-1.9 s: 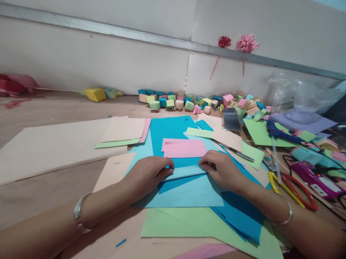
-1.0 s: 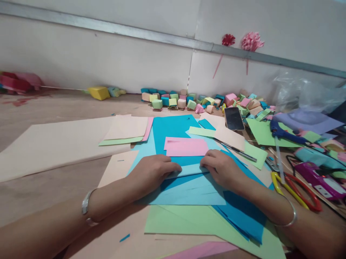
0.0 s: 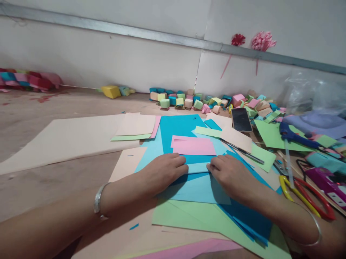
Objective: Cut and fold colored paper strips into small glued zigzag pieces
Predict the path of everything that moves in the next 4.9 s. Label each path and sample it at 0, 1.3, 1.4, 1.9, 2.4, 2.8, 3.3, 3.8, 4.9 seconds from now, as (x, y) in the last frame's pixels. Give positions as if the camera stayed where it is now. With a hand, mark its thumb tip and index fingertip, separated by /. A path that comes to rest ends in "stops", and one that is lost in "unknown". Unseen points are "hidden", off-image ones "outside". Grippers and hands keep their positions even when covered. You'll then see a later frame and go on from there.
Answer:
light blue paper strip: (197, 168) (194, 170) (192, 169) (197, 166) (194, 167) (194, 169) (194, 154) (195, 163) (192, 166)
right hand: (211, 167)/(213, 172) (226, 182)/(224, 191) (226, 182)/(224, 192) (226, 177)/(222, 184) (211, 164)/(208, 168) (207, 172)/(204, 170) (211, 163)/(213, 169) (207, 169)/(203, 162) (209, 168)/(205, 171)

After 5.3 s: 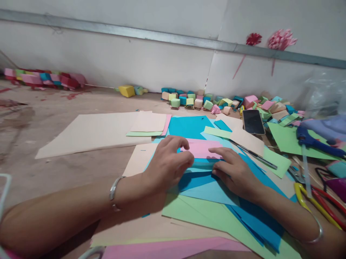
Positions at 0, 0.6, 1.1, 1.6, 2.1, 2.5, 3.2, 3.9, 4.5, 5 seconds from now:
left hand: (192, 163)/(190, 164) (193, 167)/(186, 171) (196, 166)/(192, 171) (194, 167)/(185, 169) (194, 163)/(186, 169) (195, 163)/(186, 169) (195, 167)/(183, 169) (195, 167)/(183, 168) (196, 168)/(183, 168) (188, 172)/(173, 167)
right hand: (216, 167)/(215, 172) (213, 169)/(216, 173) (212, 168)/(217, 172) (213, 168)/(221, 171) (215, 167)/(222, 171) (214, 167)/(222, 171) (219, 168)/(225, 168) (230, 183)/(218, 174) (238, 184)/(225, 182) (225, 184)/(208, 177)

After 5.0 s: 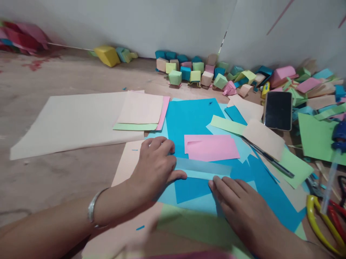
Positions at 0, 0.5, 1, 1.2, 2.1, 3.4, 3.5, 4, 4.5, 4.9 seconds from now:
light blue paper strip: (202, 170) (198, 171) (209, 167) (209, 171) (206, 183) stops
left hand: (187, 177)/(171, 169) (167, 165)/(164, 158) (180, 169)/(180, 172) (178, 164)/(180, 169) (197, 181)/(194, 182) (191, 178)/(184, 180) stops
right hand: (228, 198)/(209, 185) (227, 200)/(211, 189) (223, 189)/(222, 169) (232, 183)/(234, 171) (228, 191)/(218, 187) (222, 183)/(228, 192) (222, 183)/(229, 192) (222, 183)/(229, 194) (221, 188)/(220, 187) (226, 202)/(215, 192)

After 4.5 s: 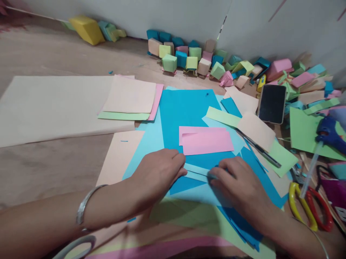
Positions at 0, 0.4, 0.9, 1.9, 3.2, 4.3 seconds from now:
light blue paper strip: (198, 173) (198, 173) (201, 174) (198, 174) (200, 178) (204, 195)
left hand: (184, 170)/(176, 171) (185, 170)/(176, 171) (185, 169)/(176, 171) (165, 168)/(149, 167) (184, 179)/(182, 182) (196, 192)/(190, 200)
right hand: (214, 179)/(213, 178) (218, 192)/(208, 184) (226, 202)/(213, 193) (223, 194)/(210, 193) (219, 189)/(208, 178) (212, 196)/(210, 206)

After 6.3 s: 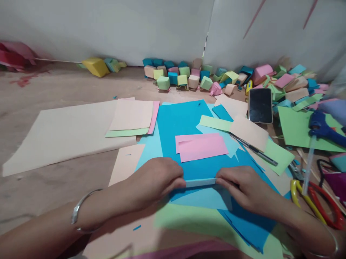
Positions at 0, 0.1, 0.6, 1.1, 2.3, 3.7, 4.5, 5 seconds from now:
light blue paper strip: (200, 183) (199, 189) (200, 205) (196, 177) (183, 153) (188, 154) (187, 154) (190, 152)
left hand: (190, 186)/(178, 187) (196, 205)/(181, 199) (189, 195)/(185, 207) (182, 176)/(173, 187) (198, 173)/(192, 178) (199, 180)/(198, 189) (199, 177)/(198, 187) (195, 180)/(193, 189)
right hand: (218, 181)/(222, 190) (216, 187)/(219, 197) (211, 203)/(214, 212) (216, 177)/(216, 186) (210, 173)/(200, 173) (203, 178)/(203, 181) (204, 179)/(202, 182) (204, 183)/(199, 187)

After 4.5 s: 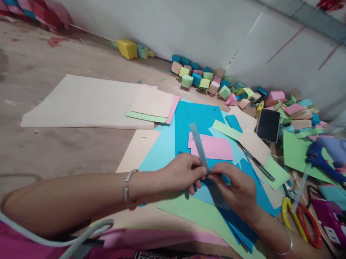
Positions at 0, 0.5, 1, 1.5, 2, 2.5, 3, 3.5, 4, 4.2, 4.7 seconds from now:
light blue paper strip: (200, 149) (204, 148) (211, 152) (209, 152) (215, 149) (222, 144) (216, 144) (220, 147) (215, 150) (212, 154) (222, 159)
left hand: (208, 172)/(205, 180) (203, 174)/(200, 182) (201, 177)/(199, 183) (204, 178)/(199, 187) (207, 178)/(201, 182) (211, 174)/(209, 173) (210, 174)/(207, 173) (211, 172)/(208, 172) (213, 175)/(210, 172) (214, 177)/(213, 176) (216, 187)/(213, 182)
right hand: (212, 175)/(211, 176) (212, 177)/(208, 180) (210, 176)/(210, 180) (209, 176)/(214, 172) (209, 178)/(214, 174) (214, 171)/(220, 173) (215, 173)/(211, 173) (215, 173)/(213, 171) (219, 176)/(215, 171) (222, 177)/(215, 174) (228, 196)/(216, 189)

